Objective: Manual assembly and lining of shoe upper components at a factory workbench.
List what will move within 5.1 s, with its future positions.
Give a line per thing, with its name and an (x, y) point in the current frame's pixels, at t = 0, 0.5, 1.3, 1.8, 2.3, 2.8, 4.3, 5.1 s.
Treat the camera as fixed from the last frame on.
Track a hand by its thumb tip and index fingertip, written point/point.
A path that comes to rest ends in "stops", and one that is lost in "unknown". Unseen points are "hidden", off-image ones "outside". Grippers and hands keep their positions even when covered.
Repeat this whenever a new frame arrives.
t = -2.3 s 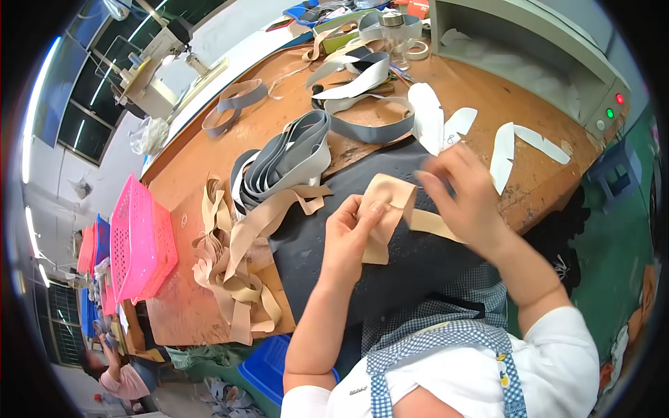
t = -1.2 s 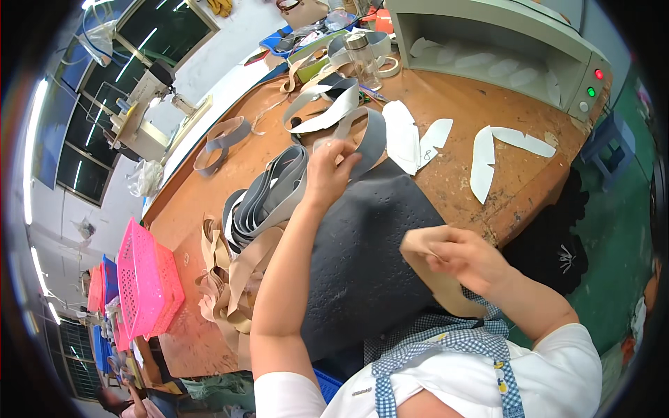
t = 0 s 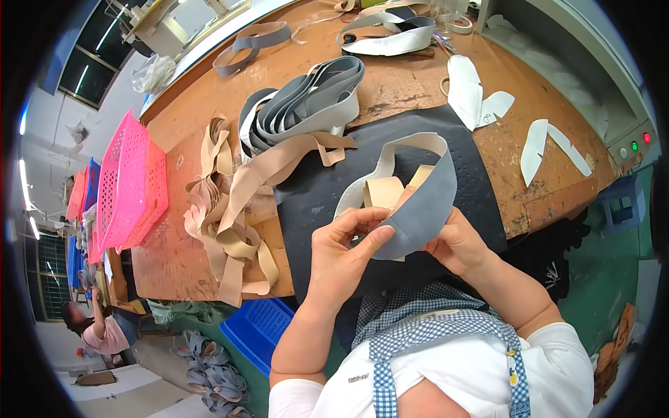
beige lining strip: (391, 193) (392, 191) (397, 193) (397, 196) (391, 205) (381, 219) (357, 222) (367, 187)
grey-blue shoe upper loop: (413, 209) (414, 207) (408, 204) (404, 207) (399, 216) (399, 225) (388, 222) (360, 199)
right hand: (418, 226)/(409, 205) (417, 226)/(406, 202) (424, 218)/(427, 176) (409, 217)/(403, 201) (410, 207)/(405, 198) (417, 199)/(408, 188) (389, 187)/(393, 166) (400, 237)/(402, 214)

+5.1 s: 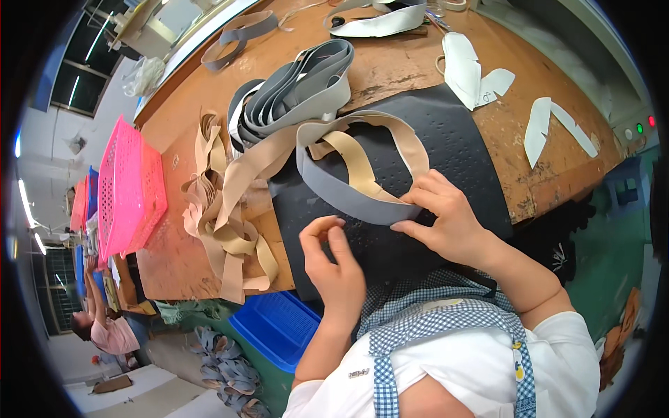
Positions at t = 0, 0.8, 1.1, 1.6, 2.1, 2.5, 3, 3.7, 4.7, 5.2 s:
beige lining strip: (364, 176) (398, 165) (387, 192) (387, 189) (370, 195) (378, 197) (426, 180) (422, 179) (419, 177) (421, 249)
grey-blue shoe upper loop: (358, 188) (374, 195) (364, 211) (360, 205) (358, 209) (368, 210) (380, 219) (383, 223) (394, 225) (361, 221)
left hand: (341, 226)/(339, 214) (311, 212)/(352, 196) (357, 227)/(361, 209) (352, 225)/(375, 210) (368, 233)/(362, 217) (382, 231)/(376, 219) (373, 229)/(367, 218) (360, 225)/(358, 225) (375, 233)/(369, 230) (337, 211)/(309, 215)
right hand: (401, 227)/(402, 202) (413, 245)/(420, 213) (404, 257)/(415, 213) (402, 253)/(412, 205) (404, 249)/(413, 242) (407, 242)/(418, 235) (404, 249)/(410, 243) (394, 242)/(398, 238) (398, 237)/(403, 234) (400, 213)/(396, 210)

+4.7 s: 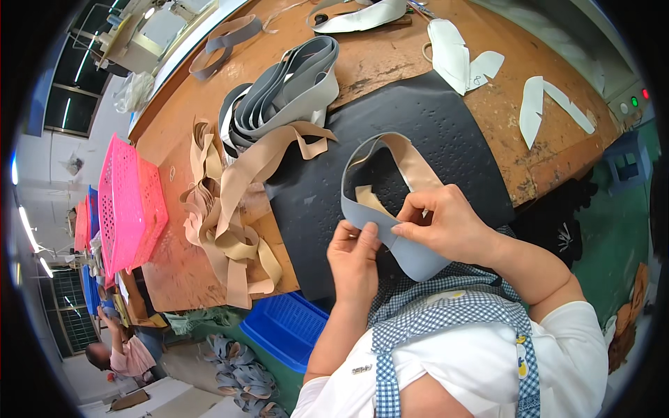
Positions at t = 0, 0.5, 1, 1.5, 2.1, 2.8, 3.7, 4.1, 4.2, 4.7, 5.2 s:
beige lining strip: (413, 167) (419, 239) (378, 227) (376, 231) (358, 245) (365, 249) (368, 246) (389, 251) (399, 262) (396, 255) (397, 255)
grey-blue shoe upper loop: (392, 217) (356, 216) (367, 206) (361, 213) (386, 187) (389, 192) (362, 218) (358, 225) (363, 237) stops
left hand: (374, 227)/(368, 224) (331, 208)/(303, 214) (414, 252)/(410, 233) (409, 244)/(405, 227) (426, 233)/(426, 211) (439, 230)/(442, 221) (313, 250)/(320, 252) (372, 258)/(364, 244) (377, 264)/(366, 249) (380, 269)/(374, 252) (387, 274)/(383, 256)
right hand: (397, 228)/(402, 225) (396, 204)/(391, 202) (414, 259)/(416, 252) (429, 215)/(426, 201) (448, 227)/(455, 216) (462, 215)/(451, 199) (403, 247)/(399, 230) stops

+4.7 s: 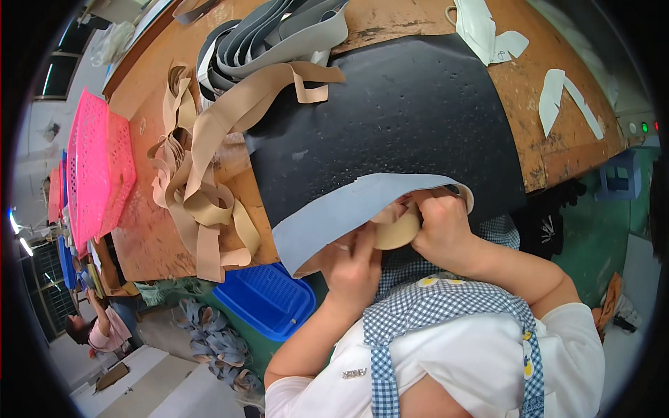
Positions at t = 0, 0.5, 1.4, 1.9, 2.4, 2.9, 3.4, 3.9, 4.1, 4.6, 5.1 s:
beige lining strip: (395, 228) (395, 228) (397, 246) (392, 239) (402, 234) (412, 226) (411, 213) (417, 208) (430, 208) (437, 207) (445, 205)
grey-blue shoe upper loop: (359, 206) (360, 203) (362, 216) (363, 220) (363, 214) (366, 210) (369, 201) (371, 195) (382, 189) (386, 187) (393, 187)
left hand: (374, 241)/(371, 222) (381, 247)/(379, 227) (361, 243)/(358, 214) (358, 234)/(346, 205) (375, 249)/(378, 224) (374, 252)/(381, 219) (373, 252)/(379, 217) (383, 249)/(398, 208) (380, 247)/(403, 208) (387, 239)/(418, 201) (408, 243)/(425, 206)
right hand: (405, 215)/(404, 200) (404, 217)/(401, 200) (399, 240)/(397, 209) (403, 232)/(397, 204) (407, 228)/(400, 201) (420, 213)/(413, 199) (427, 203)/(427, 198) (434, 207)/(438, 199) (458, 201)/(460, 196) (458, 200)/(460, 196) (468, 202)/(475, 195)

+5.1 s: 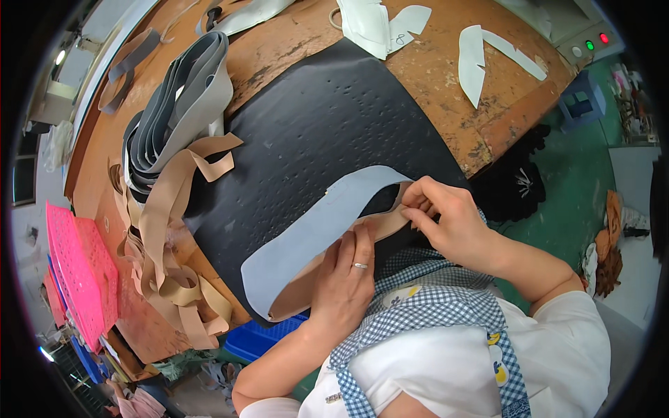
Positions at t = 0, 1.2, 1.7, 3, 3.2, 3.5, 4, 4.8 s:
beige lining strip: (383, 224) (310, 284) (256, 263) (308, 262) (357, 221) (365, 224) (405, 176) (387, 193)
grey-blue shoe upper loop: (324, 225) (315, 218) (271, 219) (302, 201) (314, 204) (337, 186) (378, 159) (368, 151)
left hand: (361, 269)/(364, 230) (381, 249)/(386, 203) (306, 285)/(307, 257) (321, 270)/(328, 266) (316, 273)/(323, 270) (348, 281)/(354, 274) (358, 254)/(362, 222) (347, 197)/(368, 210)
right hand: (404, 213)/(409, 204) (359, 139)/(355, 118) (372, 241)/(350, 230) (357, 256)/(351, 250) (384, 207)/(381, 201) (390, 223)/(387, 220) (454, 153)/(441, 154) (395, 222)/(385, 199)

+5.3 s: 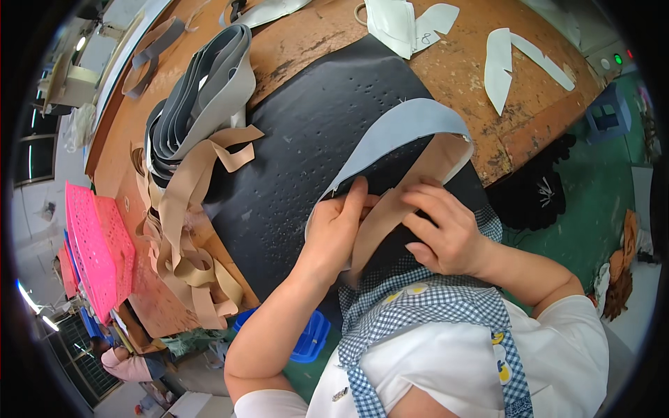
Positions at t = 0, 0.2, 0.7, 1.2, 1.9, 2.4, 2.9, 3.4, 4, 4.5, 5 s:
beige lining strip: (395, 204) (406, 191) (412, 182) (386, 217) (376, 222) (368, 243) (361, 242) (357, 264) hidden hidden (359, 245)
grey-blue shoe upper loop: (387, 152) (389, 152) (396, 151) (390, 170) (383, 176) (368, 201) (348, 200) (364, 213) (371, 224) (370, 221) (342, 205)
left hand: (365, 182)/(381, 205) (387, 198)/(377, 203) (386, 204)/(377, 207) (372, 227)/(364, 222) (364, 226)/(356, 232) (352, 243)/(347, 238) (345, 265)/(345, 267) (340, 270)/(342, 268) (343, 271)/(342, 267) (343, 268)/(342, 266) (345, 275)/(336, 281)
right hand: (413, 232)/(410, 215) (418, 220)/(415, 198) (413, 221)/(407, 197) (401, 240)/(393, 204) (393, 257)/(382, 214) (397, 258)/(389, 228) (386, 268)/(372, 228) (387, 277)/(368, 246) (393, 277)/(366, 254) (382, 280)/(357, 263) (376, 280)/(346, 264)

